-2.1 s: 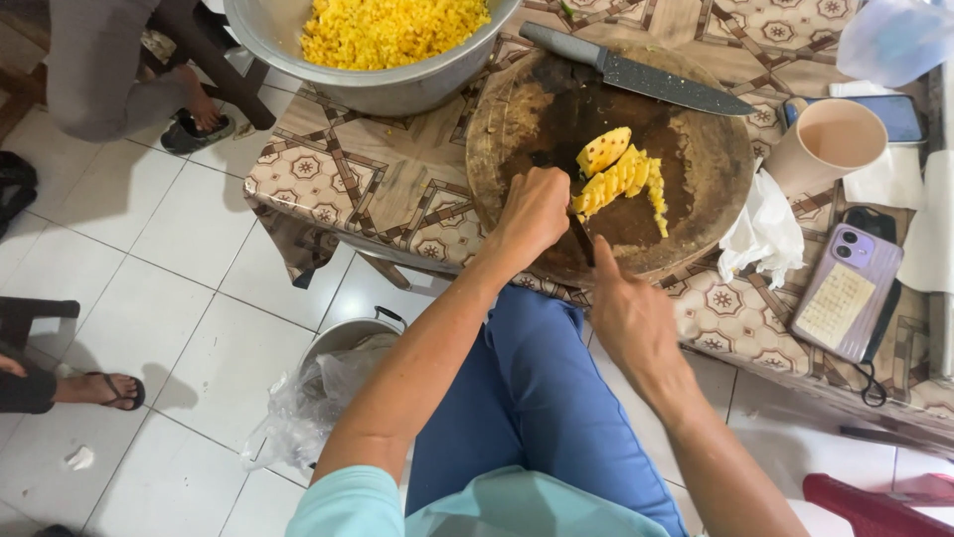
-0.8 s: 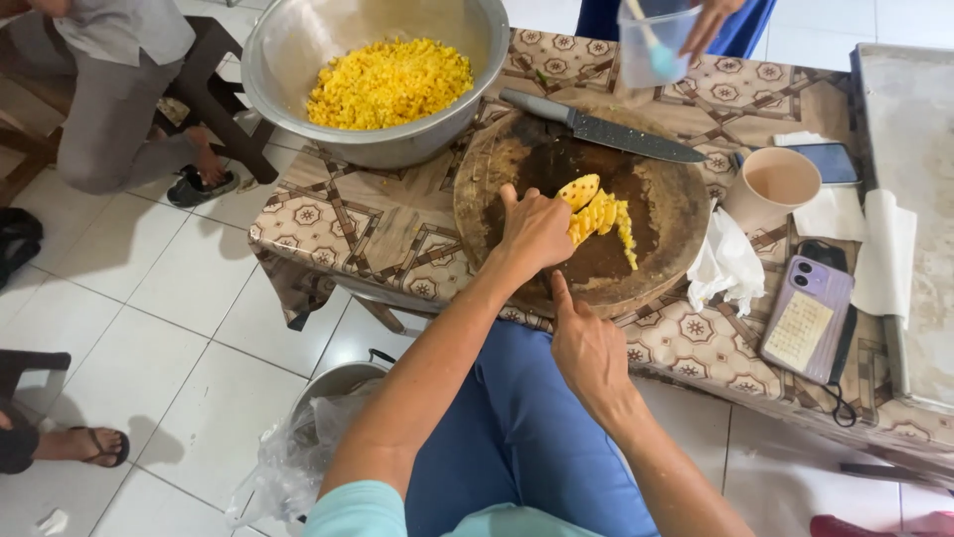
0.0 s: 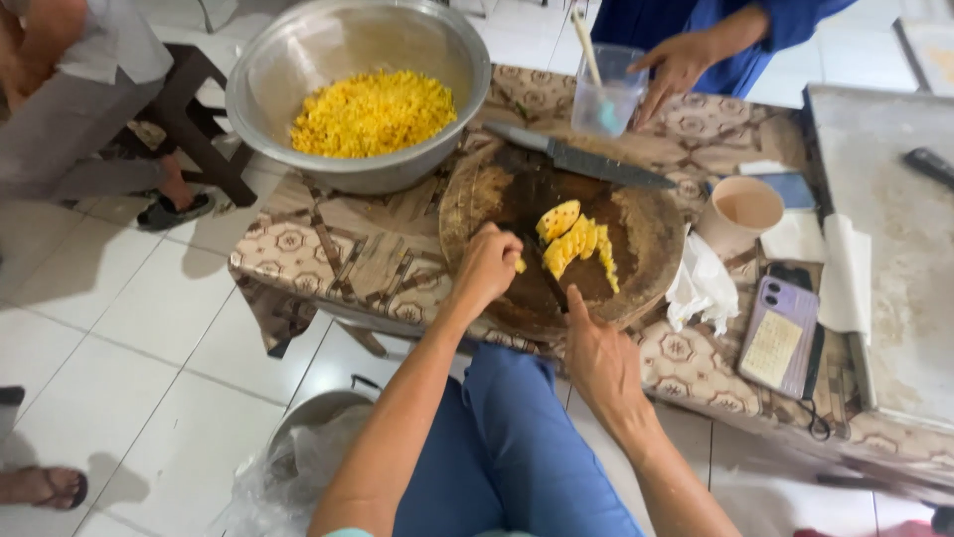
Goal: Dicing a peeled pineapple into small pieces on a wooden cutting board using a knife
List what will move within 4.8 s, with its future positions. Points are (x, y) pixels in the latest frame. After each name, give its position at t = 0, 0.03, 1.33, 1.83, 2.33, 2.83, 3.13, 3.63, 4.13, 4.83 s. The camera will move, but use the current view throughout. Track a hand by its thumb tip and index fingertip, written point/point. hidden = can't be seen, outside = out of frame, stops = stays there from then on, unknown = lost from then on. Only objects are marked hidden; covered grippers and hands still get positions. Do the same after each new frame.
small pineapple slice: (517, 264) (516, 261) (535, 257) (534, 256) (529, 262) (524, 268) (514, 266) (517, 260) (551, 261) hidden
left hand: (512, 255)/(521, 252) (510, 253)/(519, 246) (529, 281)/(521, 283) (528, 291)/(525, 282) (515, 280)/(520, 280) (515, 280)/(521, 278) (513, 267)/(515, 266) (505, 267)/(513, 265) (538, 255)/(550, 247) (557, 272)/(566, 273)
right hand: (576, 321)/(573, 291) (576, 321)/(573, 291) (573, 335)/(563, 292) (571, 330)/(561, 291) (573, 327)/(564, 288) (570, 321)/(561, 288) (579, 327)/(565, 292) (559, 330)/(552, 290) (560, 339)/(549, 296) (555, 334)/(546, 299)

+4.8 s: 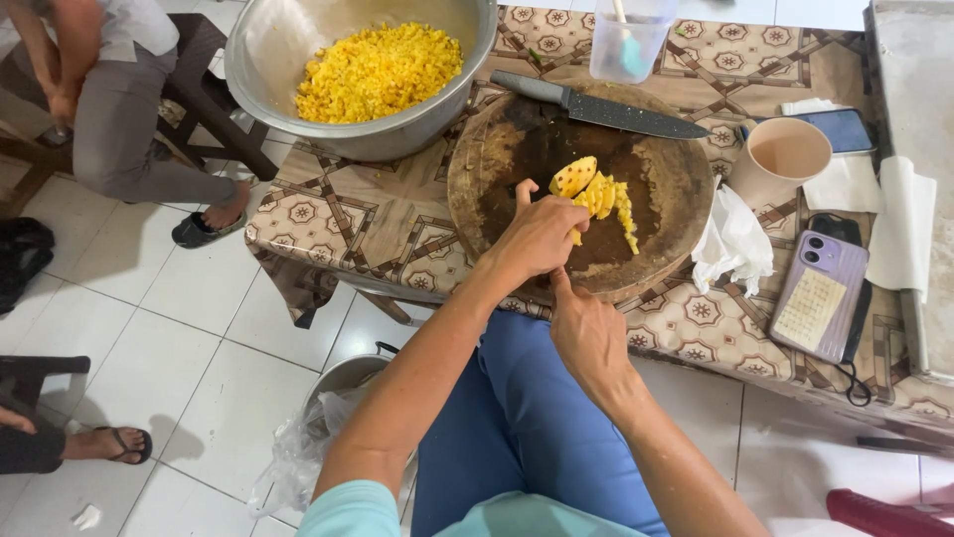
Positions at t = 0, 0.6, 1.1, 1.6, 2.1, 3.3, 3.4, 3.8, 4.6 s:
small black-handled knife: (561, 257) (568, 250) (563, 252) (566, 249) (566, 255) (557, 249) (557, 244) (563, 250) (632, 249)
thick pineapple chunk: (575, 233) (518, 218) (524, 217) (525, 205) (533, 205) (528, 231) (530, 233) (530, 233) hidden
left hand: (568, 236)/(577, 236) (513, 208)/(520, 207) (523, 226)/(522, 216) (516, 214)/(517, 208) (535, 218)/(530, 214) (519, 230)/(533, 214) (528, 243)/(536, 232) (526, 239)/(524, 217) (577, 218)/(585, 182)
right hand: (566, 301)/(556, 265) (595, 290)/(588, 258) (589, 293)/(581, 259) (591, 291)/(585, 256) (592, 296)/(584, 262) (583, 287)/(573, 251) (585, 283)/(575, 248) (587, 274)/(593, 230) (659, 290)/(668, 270)

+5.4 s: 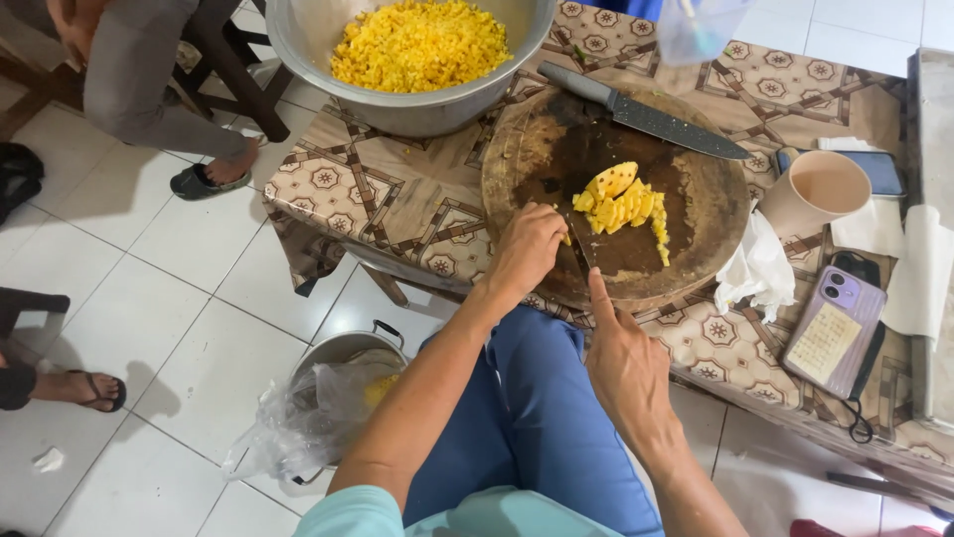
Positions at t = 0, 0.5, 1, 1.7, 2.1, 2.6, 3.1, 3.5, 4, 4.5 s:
small black-handled knife: (583, 263) (575, 249) (597, 247) (591, 258) (587, 258) (588, 258) (591, 249) (586, 248) (580, 248) (564, 265)
left hand: (566, 238)/(564, 239) (565, 237)/(560, 243) (566, 241)/(562, 233) (560, 241)/(560, 233) (557, 241)/(559, 229) (551, 245)/(556, 228) (548, 240)/(552, 230) (544, 243)/(551, 236) (549, 248)/(551, 237) (581, 205)/(576, 195)
right hand: (611, 326)/(595, 273) (598, 313)/(584, 258) (615, 285)/(607, 243) (615, 311)/(600, 273) (618, 307)/(600, 270) (619, 300)/(599, 263) (615, 300)/(601, 254) (607, 302)/(591, 255) (602, 298)/(588, 255) (584, 310)/(570, 268)

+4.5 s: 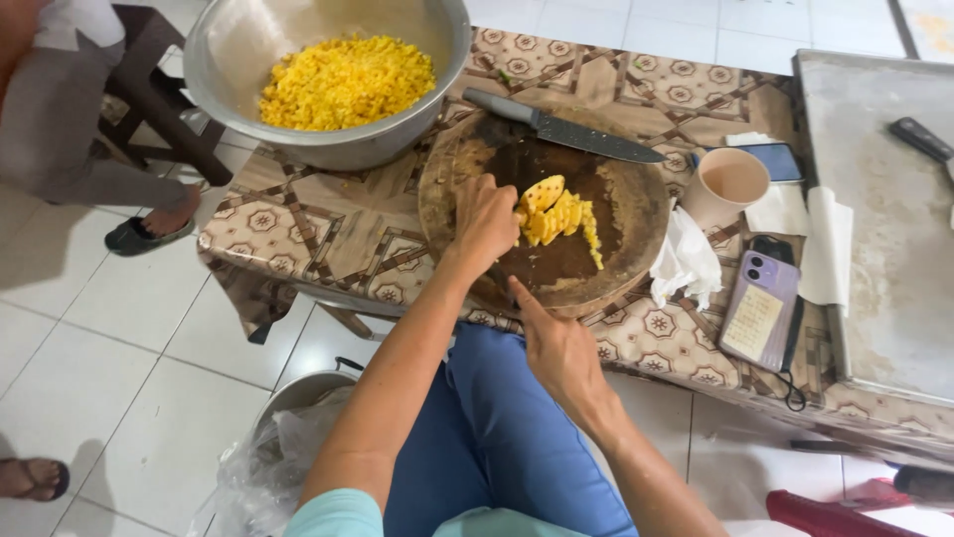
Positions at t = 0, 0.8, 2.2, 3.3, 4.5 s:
small black-handled knife: (504, 280) (541, 266) (507, 277) (532, 259) (518, 268)
small pineapple slice: (520, 218) (495, 231) (488, 249) stops
left hand: (517, 220)/(512, 212) (488, 236)/(489, 230) (487, 255)/(482, 248) (502, 252)/(497, 244) (483, 256)/(482, 246)
right hand: (528, 322)/(510, 283) (569, 311)/(550, 264) (537, 327)/(516, 284) (558, 308)/(544, 259) (552, 310)/(532, 274)

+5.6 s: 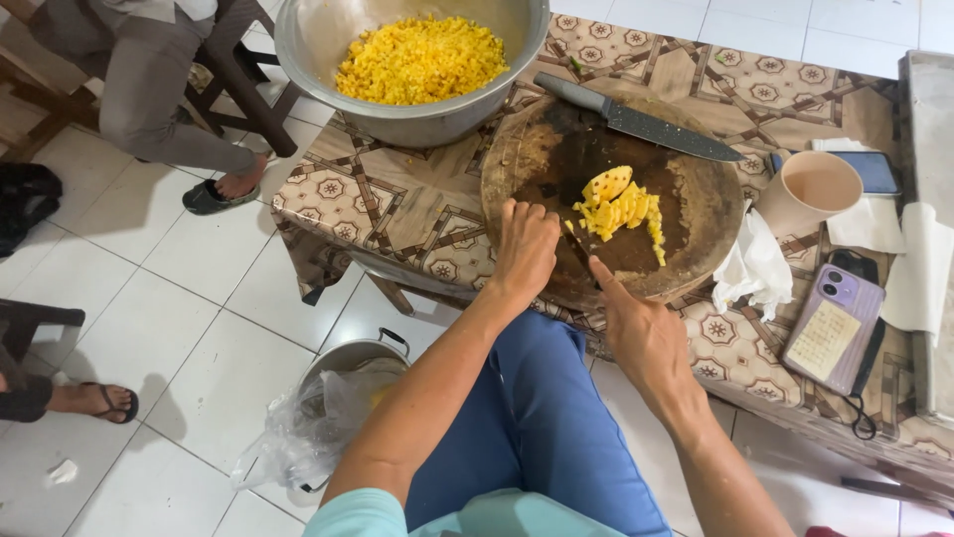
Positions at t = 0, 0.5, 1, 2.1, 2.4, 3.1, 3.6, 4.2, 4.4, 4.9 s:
small black-handled knife: (583, 258) (583, 261) (540, 241) (599, 263) (616, 249) (606, 264) (577, 257) (577, 253) (573, 246) (572, 240)
left hand: (543, 250)/(548, 235) (539, 246)/(547, 230) (620, 222)/(613, 213) (559, 215)/(576, 209) (599, 258)/(615, 234) (547, 228)/(547, 221) (550, 236)/(548, 237) (549, 236)/(547, 236) (549, 241)/(551, 234) (552, 255)/(557, 231)
right hand: (611, 302)/(594, 266) (605, 301)/(589, 265) (572, 309)/(563, 281) (609, 283)/(625, 244) (624, 281)/(641, 268) (623, 301)/(626, 285) (613, 308)/(592, 268) (607, 305)/(590, 264) (596, 301)/(581, 257) (592, 292)/(579, 243)

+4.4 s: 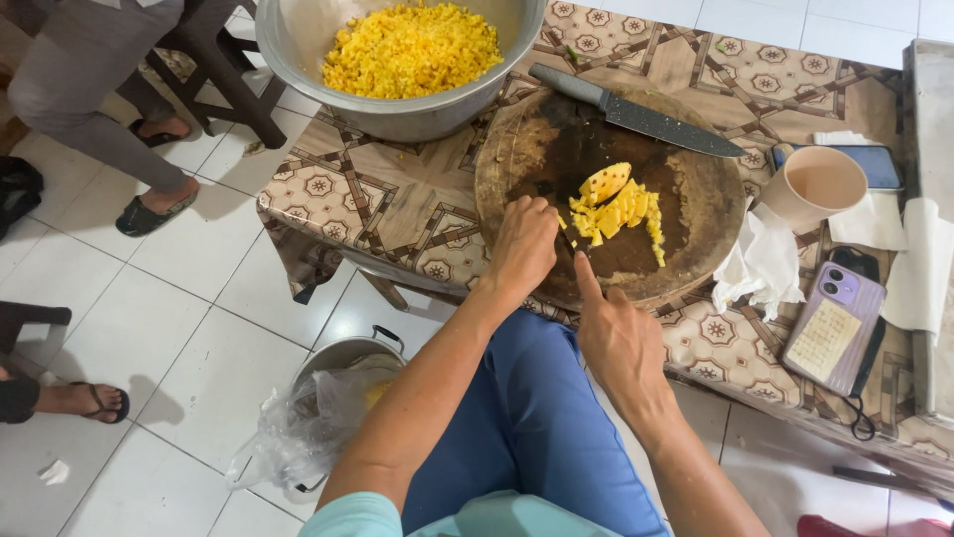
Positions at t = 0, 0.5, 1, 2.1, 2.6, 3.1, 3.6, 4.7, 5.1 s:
small black-handled knife: (572, 248) (571, 240) (572, 240) (600, 272) (583, 258) (572, 255) (570, 252) stops
left hand: (547, 240)/(548, 232) (549, 254)/(554, 230) (542, 244)/(548, 230) (531, 230)/(564, 226) (545, 243)/(541, 229) (545, 237)/(543, 231) (536, 240)/(540, 236) stops
right hand: (596, 304)/(580, 258) (592, 294)/(578, 243) (590, 302)/(577, 248) (645, 341)/(628, 289) (607, 308)/(596, 269) (599, 311)/(582, 265) (601, 305)/(584, 261) (602, 295)/(585, 255) (595, 291)/(578, 254)

